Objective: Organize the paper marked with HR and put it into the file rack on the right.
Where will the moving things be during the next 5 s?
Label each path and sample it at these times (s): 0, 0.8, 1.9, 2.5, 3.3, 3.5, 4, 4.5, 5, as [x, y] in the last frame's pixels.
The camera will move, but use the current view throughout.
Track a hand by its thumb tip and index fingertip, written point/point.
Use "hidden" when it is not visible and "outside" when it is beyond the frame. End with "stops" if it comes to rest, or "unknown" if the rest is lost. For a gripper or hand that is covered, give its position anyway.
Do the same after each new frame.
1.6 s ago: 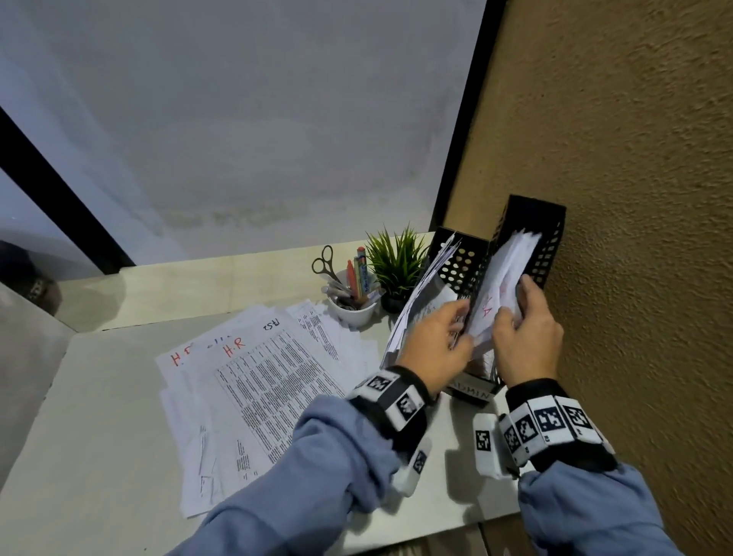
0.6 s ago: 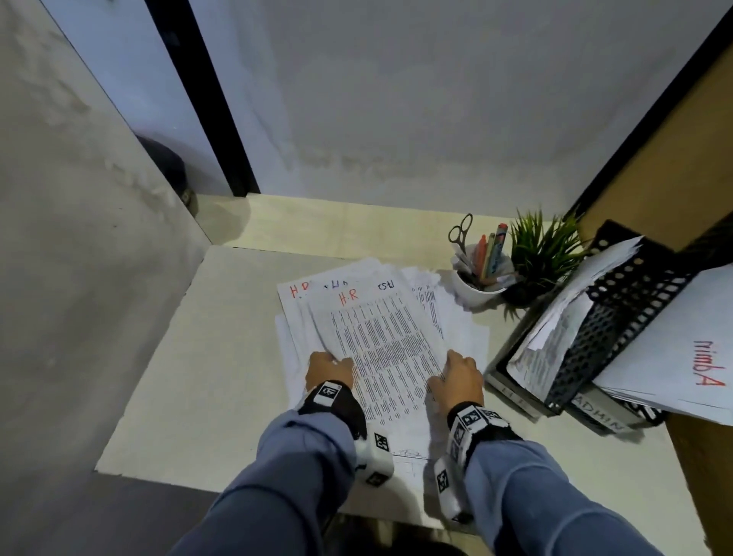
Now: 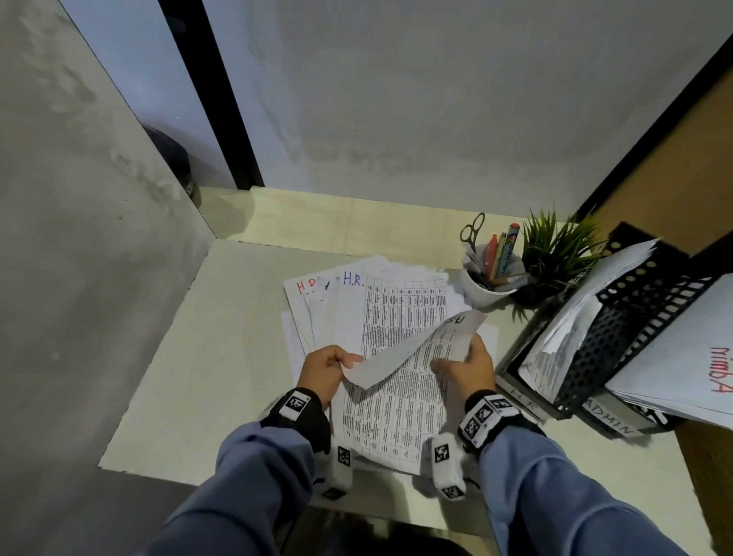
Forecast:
printed paper stack marked HR: [401, 384] [405, 382] [401, 399] [404, 401] [410, 312] [419, 335] [497, 246] [618, 287] [620, 311]
left hand: [339, 375]/[349, 370] [346, 357]/[364, 354] [321, 347]/[325, 343] [325, 373]/[339, 361] [357, 310]/[347, 296] [359, 362]/[359, 362] [424, 250]/[425, 270] [556, 249]/[554, 271] [597, 303]/[584, 307]
right hand: [439, 368]/[446, 343] [455, 379]/[455, 374] [452, 386]/[451, 375] [453, 378]/[455, 367] [459, 310]/[464, 297] [441, 356]/[438, 344] [546, 292]/[604, 294] [634, 332]/[621, 313] [618, 321]/[640, 291]

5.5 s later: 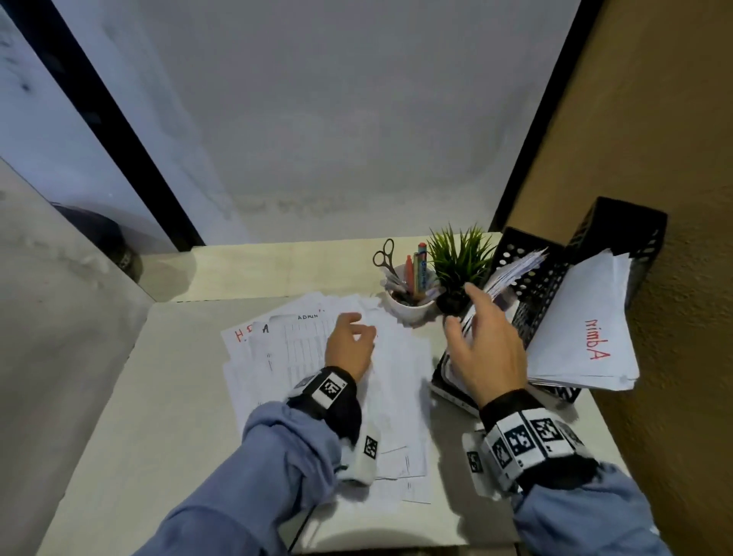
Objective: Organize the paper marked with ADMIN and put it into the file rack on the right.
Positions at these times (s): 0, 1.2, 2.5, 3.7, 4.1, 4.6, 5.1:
paper stack marked Admin in red: [585, 324] [585, 324] [585, 324] [585, 324] [581, 340] hidden hidden
printed paper stack marked ADMIN: [312, 361] [320, 431] [320, 418] [456, 266] [621, 261] [627, 276] [588, 287]
left hand: [370, 327]/[361, 316] [279, 431]/[291, 422] [268, 383]/[274, 392] [399, 304]/[390, 327] [526, 312]/[552, 270] [549, 344]/[570, 290] [567, 370]/[564, 331]
right hand: [452, 316]/[467, 281] [389, 385]/[380, 371] [377, 391]/[384, 371] [537, 309]/[555, 287] [590, 363]/[600, 364] [633, 306]/[635, 292] [625, 320]/[629, 304]

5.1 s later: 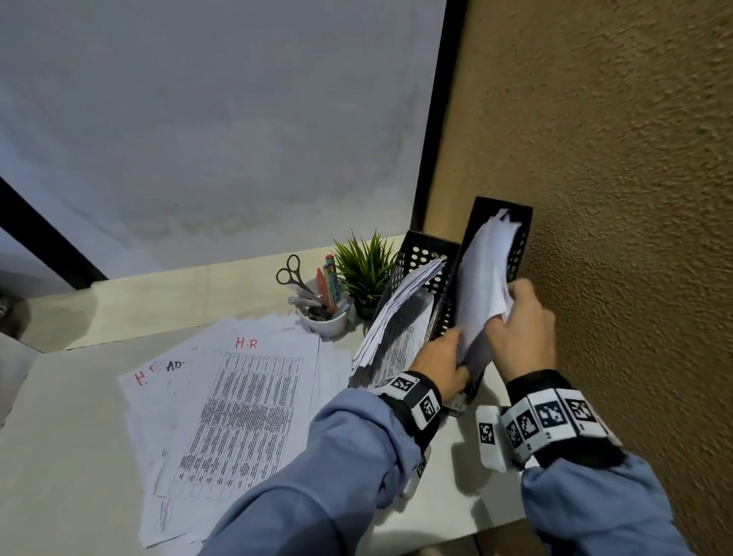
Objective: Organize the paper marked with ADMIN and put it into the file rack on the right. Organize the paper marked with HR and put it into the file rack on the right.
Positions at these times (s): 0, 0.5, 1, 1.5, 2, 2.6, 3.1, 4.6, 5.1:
printed paper stack marked ADMIN: [484, 281] [503, 309] stops
printed paper stack marked H.R: [240, 415] [240, 415] [240, 415] [233, 460] [239, 463] [231, 450] [221, 447] [220, 462] [205, 447]
left hand: [463, 366]/[460, 328] [255, 351]/[259, 337] [210, 450]/[183, 435] [181, 487]/[200, 473] [182, 439]/[189, 433] [206, 436]/[190, 444] [196, 438]/[195, 425] [158, 420]/[160, 411] [187, 423]/[187, 415]
right hand: [500, 313]/[502, 298] [408, 296]/[402, 275] [296, 444]/[306, 425] [304, 428]/[324, 410] [305, 423]/[306, 415] [299, 430]/[300, 419] [294, 427]/[300, 412] [315, 409]/[317, 403] [298, 414]/[298, 404]

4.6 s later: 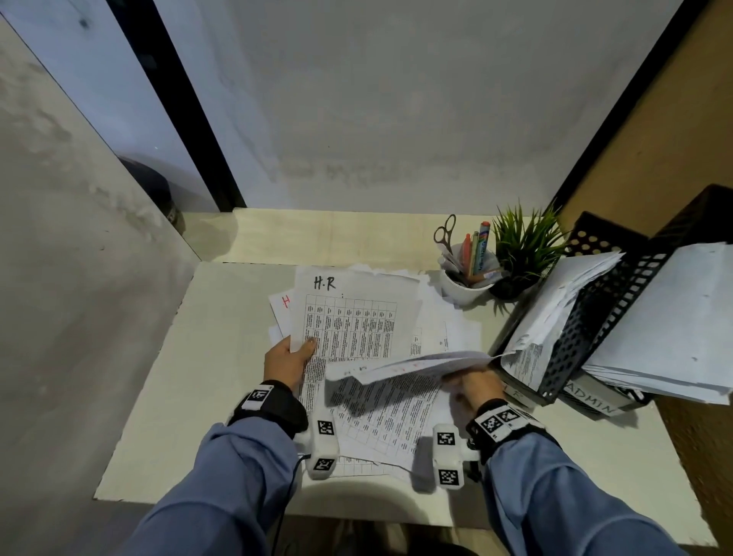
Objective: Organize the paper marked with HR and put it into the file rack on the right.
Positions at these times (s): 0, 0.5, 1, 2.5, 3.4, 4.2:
printed paper stack marked H.R: [389, 395] [387, 379] [391, 384] [377, 323] [574, 261] [545, 304]
printed paper stack marked ADMIN in large red letters: hidden hidden [351, 301] [389, 416] stops
left hand: [314, 342]/[312, 334] [346, 352]/[340, 344] [305, 329]/[308, 333] [361, 357]/[358, 362] [541, 242]/[533, 247] [538, 295]/[549, 271]
right hand: [452, 371]/[450, 365] [438, 372]/[440, 362] [456, 368]/[462, 361] [403, 376]/[403, 380] [598, 320]/[589, 301] [583, 326]/[592, 289]

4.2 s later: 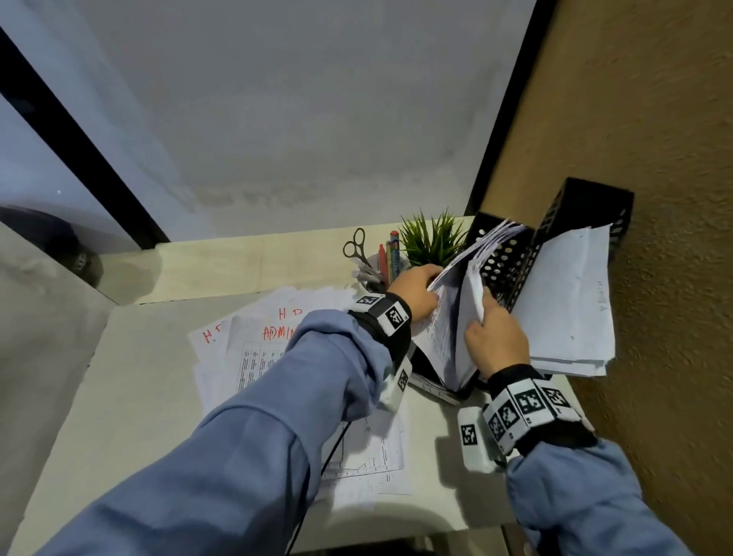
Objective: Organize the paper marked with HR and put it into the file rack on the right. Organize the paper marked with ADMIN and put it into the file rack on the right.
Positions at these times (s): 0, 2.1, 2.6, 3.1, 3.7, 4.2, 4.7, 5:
printed paper stack marked H.R: [449, 304] [453, 321] hidden hidden hidden hidden hidden hidden
printed paper stack marked ADMIN in large red letters: [263, 361] [321, 421] [319, 421] [319, 424] [323, 418] [322, 413] [293, 328] [312, 351]
left hand: [435, 298]/[445, 273] [258, 381]/[258, 373] [239, 416]/[245, 410] [258, 389]/[254, 392] [265, 401]/[277, 386] [254, 406]/[259, 402] [241, 333]/[235, 318] [281, 376]/[281, 367]
right hand: [477, 321]/[483, 284] [370, 405]/[365, 402] [383, 377]/[378, 369] [365, 407]/[366, 393] [366, 408]/[364, 401] [360, 395]/[368, 384] [339, 319]/[333, 307] [340, 376]/[335, 371]

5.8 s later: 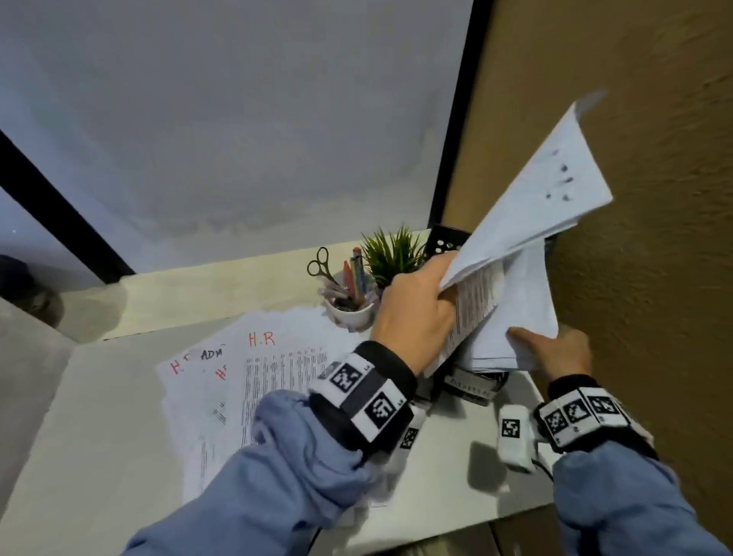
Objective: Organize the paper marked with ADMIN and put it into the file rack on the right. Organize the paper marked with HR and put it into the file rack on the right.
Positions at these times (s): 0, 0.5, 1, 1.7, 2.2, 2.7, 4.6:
printed paper stack marked ADMIN in large red letters: [515, 224] [574, 262] [508, 290] [508, 302] stops
printed paper stack marked H.R in red: [275, 373] [275, 373] [275, 373] [275, 373] [256, 409] [245, 444] [274, 450]
left hand: [438, 290]/[464, 251] [485, 325]/[502, 271] [476, 344]/[477, 328] [249, 423]/[218, 415] [241, 436]/[239, 423] [206, 428]/[209, 433] [246, 418]/[248, 423]
right hand: [510, 328]/[531, 334] [569, 313]/[570, 307] [534, 312]/[542, 270] [328, 426]/[320, 414] [325, 411]/[352, 389] [348, 403]/[336, 398] [354, 416]/[349, 402]

